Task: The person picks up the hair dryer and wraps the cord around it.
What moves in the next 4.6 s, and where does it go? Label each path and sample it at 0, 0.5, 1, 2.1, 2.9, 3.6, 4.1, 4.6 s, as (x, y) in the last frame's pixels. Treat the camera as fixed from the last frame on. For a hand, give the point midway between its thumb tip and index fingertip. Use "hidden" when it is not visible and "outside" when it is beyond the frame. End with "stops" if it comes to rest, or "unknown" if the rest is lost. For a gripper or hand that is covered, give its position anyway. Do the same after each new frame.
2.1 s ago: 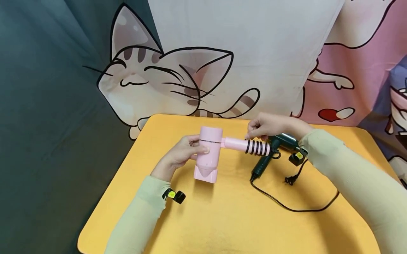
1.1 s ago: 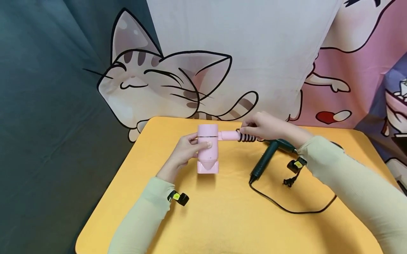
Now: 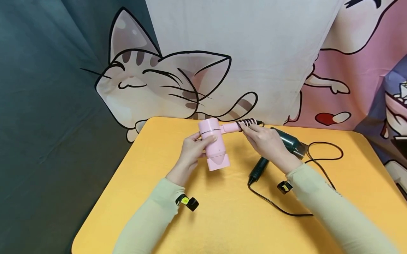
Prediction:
pink hair dryer: (219, 138) (222, 138) (221, 139) (226, 138) (231, 140) (233, 141) (236, 130) (244, 114)
left hand: (212, 135) (215, 134) (215, 135) (221, 134) (226, 137) (225, 138) (222, 131) (217, 133)
right hand: (241, 129) (243, 128) (242, 129) (242, 128) (246, 128) (246, 129) (250, 126) (246, 129)

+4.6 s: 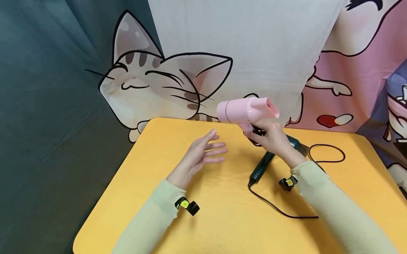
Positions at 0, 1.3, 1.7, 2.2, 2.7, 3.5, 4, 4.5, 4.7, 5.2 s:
pink hair dryer: (245, 115) (229, 122) (223, 125) (226, 130) stops
dark green hair dryer: (293, 145) (293, 145) (293, 145) (293, 145) (293, 145) (293, 145) (293, 145) (293, 145) (293, 145) (286, 140)
left hand: (217, 134) (193, 147) (189, 152) (191, 159) (192, 161) (198, 160) (207, 155) (213, 154) (214, 153) (217, 154)
right hand: (247, 130) (225, 136) (217, 138) (214, 141) (216, 147) (230, 142) (261, 147) (271, 162) (271, 162) (269, 159)

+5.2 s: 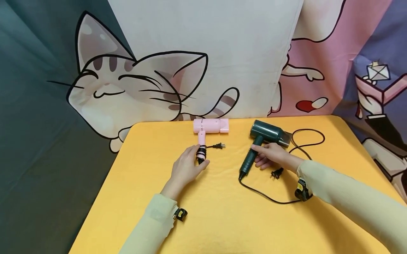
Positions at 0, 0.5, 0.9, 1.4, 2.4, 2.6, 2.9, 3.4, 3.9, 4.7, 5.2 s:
dark green hair dryer: (263, 136) (262, 138) (257, 138) (255, 130) (234, 139) (231, 140) (228, 140) (225, 141) (223, 142) (216, 140) (211, 141)
left hand: (204, 153) (206, 153) (206, 154) (209, 151) (212, 131) (210, 132) (212, 132) (215, 133) (215, 138) (205, 138) (200, 140)
right hand: (254, 151) (253, 153) (259, 156) (260, 154) (256, 147) (255, 146) (253, 146) (250, 145) (248, 146) (268, 140) (284, 139)

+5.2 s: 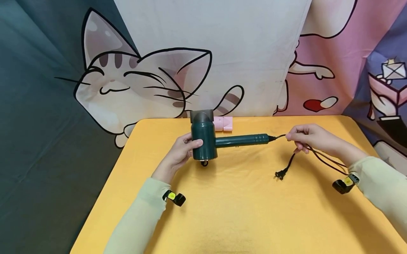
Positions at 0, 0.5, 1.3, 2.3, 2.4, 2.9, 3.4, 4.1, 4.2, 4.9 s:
left hand: (202, 138) (206, 143) (210, 142) (204, 136) (203, 136) (205, 140) (206, 144) (200, 140) (199, 139) (197, 137)
right hand: (288, 139) (279, 137) (262, 132) (261, 144) (262, 145) (274, 149) (274, 140) (265, 141) (263, 143) (258, 152)

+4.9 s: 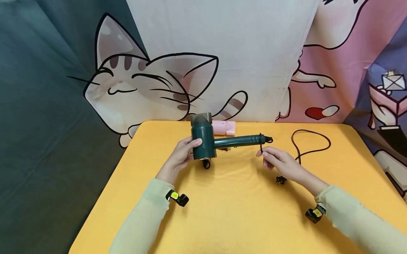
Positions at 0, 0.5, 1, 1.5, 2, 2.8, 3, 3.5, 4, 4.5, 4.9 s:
dark green hair dryer: (211, 141) (209, 143) (211, 148) (212, 149) (210, 146) (206, 138) (206, 138) (207, 137) (207, 138) (210, 143) (212, 147)
right hand: (261, 156) (266, 162) (274, 158) (267, 150) (263, 141) (259, 149) (258, 153) (256, 156) (258, 160) (264, 155) (266, 149)

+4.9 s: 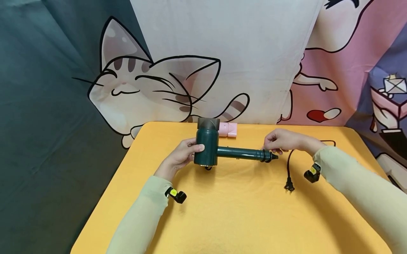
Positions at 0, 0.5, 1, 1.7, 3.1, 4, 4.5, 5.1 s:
right hand: (267, 151) (263, 146) (259, 144) (263, 142) (257, 162) (258, 165) (262, 165) (268, 160)

